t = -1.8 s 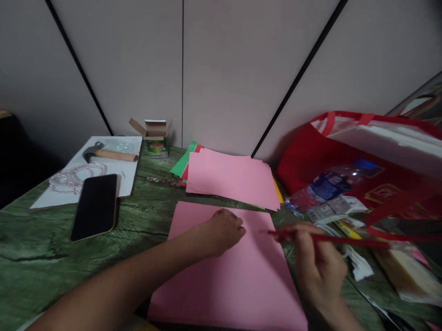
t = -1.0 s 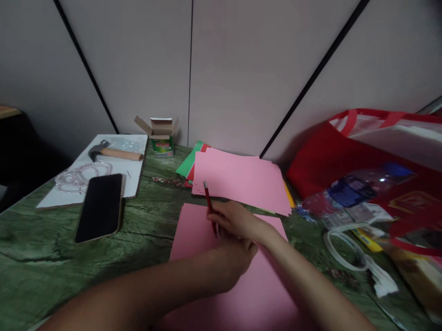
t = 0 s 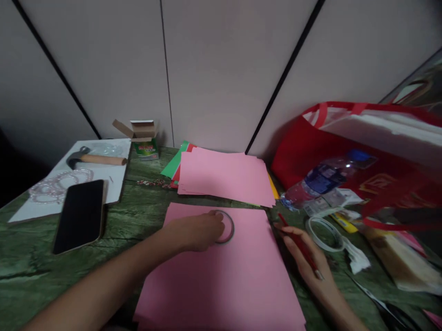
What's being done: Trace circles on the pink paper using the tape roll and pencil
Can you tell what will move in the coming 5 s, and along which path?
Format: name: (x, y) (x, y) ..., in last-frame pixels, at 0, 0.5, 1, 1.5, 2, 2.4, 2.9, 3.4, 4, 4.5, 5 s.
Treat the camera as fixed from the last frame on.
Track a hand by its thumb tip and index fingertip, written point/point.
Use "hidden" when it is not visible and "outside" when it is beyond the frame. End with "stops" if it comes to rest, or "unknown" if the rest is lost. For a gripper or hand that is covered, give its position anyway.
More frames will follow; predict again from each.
red pencil: (299, 246) (274, 253) (271, 249) (281, 239) (249, 188) (241, 186) (226, 195) (219, 200) (227, 193) (231, 190) (235, 188)
thin tape roll: (222, 227) (237, 223) stops
pink paper sheets: (218, 263) (205, 259) stops
left hand: (206, 232)/(214, 234) (225, 248)/(233, 240) (233, 255)/(239, 243) (241, 248)/(241, 239) (243, 251)/(246, 239) stops
right hand: (283, 238)/(279, 230) (262, 251)/(261, 239) (259, 244)/(257, 237) (270, 230)/(265, 223) (235, 191)/(234, 194) (231, 190)/(231, 198) (220, 204)/(222, 210) (218, 210)/(219, 213) (221, 200)/(222, 204) (224, 197)/(225, 201) (228, 196)/(228, 198)

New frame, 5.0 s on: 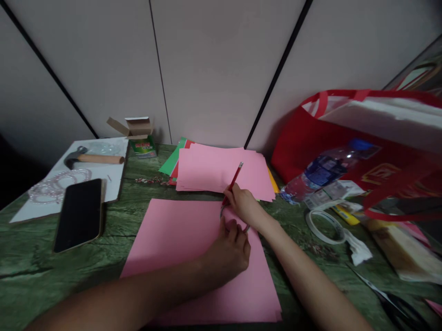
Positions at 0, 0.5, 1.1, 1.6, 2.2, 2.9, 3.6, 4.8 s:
red pencil: (233, 183) (238, 181) (240, 181) (251, 186) (260, 192) (263, 195) (272, 211) (250, 279)
left hand: (243, 248)/(245, 235) (243, 248)/(244, 236) (243, 248)/(243, 237) (244, 248)/(242, 235) (232, 242)/(241, 234) (228, 227)/(240, 226) (228, 228)/(235, 224) (233, 226)/(243, 225)
right hand: (226, 191)/(226, 193) (230, 189)/(232, 191) (233, 188)/(234, 189) (243, 192)/(241, 193) (250, 197)/(248, 197) (252, 199)/(249, 200) (260, 212)/(257, 213) (234, 260)/(223, 250)

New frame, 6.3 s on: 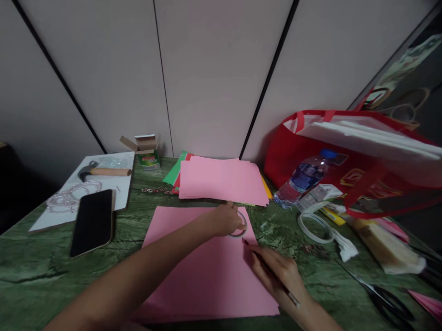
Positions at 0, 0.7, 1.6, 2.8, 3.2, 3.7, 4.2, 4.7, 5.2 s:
red pencil: (271, 272) (274, 293) (283, 284) (272, 223) (263, 216) (239, 212) (241, 211) (257, 215) (271, 225)
thin tape roll: (234, 223) (236, 223) (240, 267) (248, 261) stops
left hand: (235, 226)/(236, 229) (228, 240)/(229, 238) (226, 292)/(238, 283) (246, 279)/(247, 273) (245, 277)/(259, 271) (245, 281)/(261, 270) (243, 281)/(260, 271) (241, 280)/(260, 272) (249, 280)/(253, 276)
right hand: (254, 258)/(247, 250) (250, 308)/(252, 272) (263, 302)/(263, 271) (265, 222)/(259, 226) (255, 218)/(253, 219) (232, 221)/(235, 226) (234, 221)/(237, 226) (247, 219)/(250, 225) (263, 228)/(262, 231)

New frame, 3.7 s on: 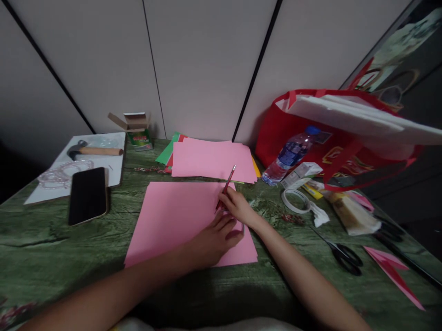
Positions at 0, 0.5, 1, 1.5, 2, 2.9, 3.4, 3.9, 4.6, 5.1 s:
red pencil: (226, 187) (228, 186) (242, 189) (254, 197) (267, 210) (283, 257) (282, 257) (273, 267) (270, 219) (208, 196)
left hand: (229, 243)/(243, 234) (227, 242)/(242, 235) (225, 242)/(242, 235) (232, 240)/(235, 238) (229, 235)/(232, 241) (229, 231)/(236, 240) (224, 232)/(239, 238) (226, 235)/(239, 238) (226, 236)/(236, 237) (233, 238)/(234, 241)
right hand: (219, 194)/(222, 199) (221, 194)/(224, 199) (233, 192)/(235, 198) (246, 199)/(246, 203) (255, 212)/(252, 211) (260, 248)/(259, 250) (259, 252)/(257, 253) (251, 262)/(246, 263) (249, 224)/(249, 225) (206, 211)/(206, 208)

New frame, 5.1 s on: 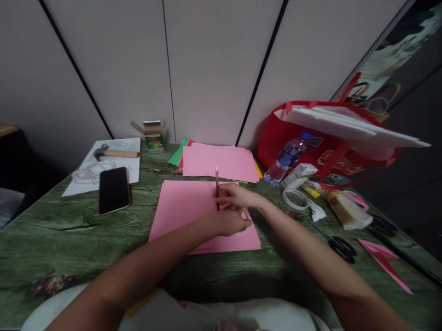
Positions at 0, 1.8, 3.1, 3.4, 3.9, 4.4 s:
red pencil: (218, 189) (231, 181) (232, 181) (233, 179) (220, 178) (203, 183)
thin tape roll: (235, 219) (236, 216) (203, 218) stops
left hand: (240, 226)/(240, 230) (226, 221)/(223, 225) (192, 229)/(195, 232) (191, 230)/(196, 232) (204, 229)/(217, 225) (204, 230)/(216, 227)
right hand: (216, 202)/(215, 200) (226, 183)/(228, 184) (227, 184)/(229, 186) (228, 180)/(230, 183) (214, 180)/(218, 184) (198, 188)/(198, 183)

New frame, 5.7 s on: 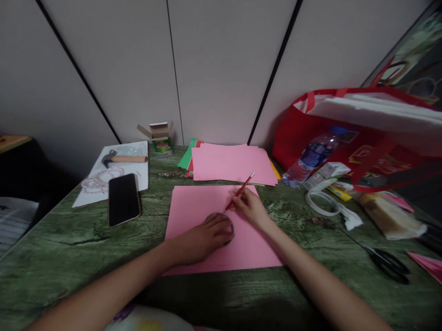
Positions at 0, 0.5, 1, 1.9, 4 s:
red pencil: (239, 192) (246, 198) (251, 202) (270, 244) (179, 211)
right hand: (230, 197)/(233, 194) (239, 201)/(240, 201) (243, 207)/(244, 208) (252, 242)/(252, 248) (188, 229)/(190, 231)

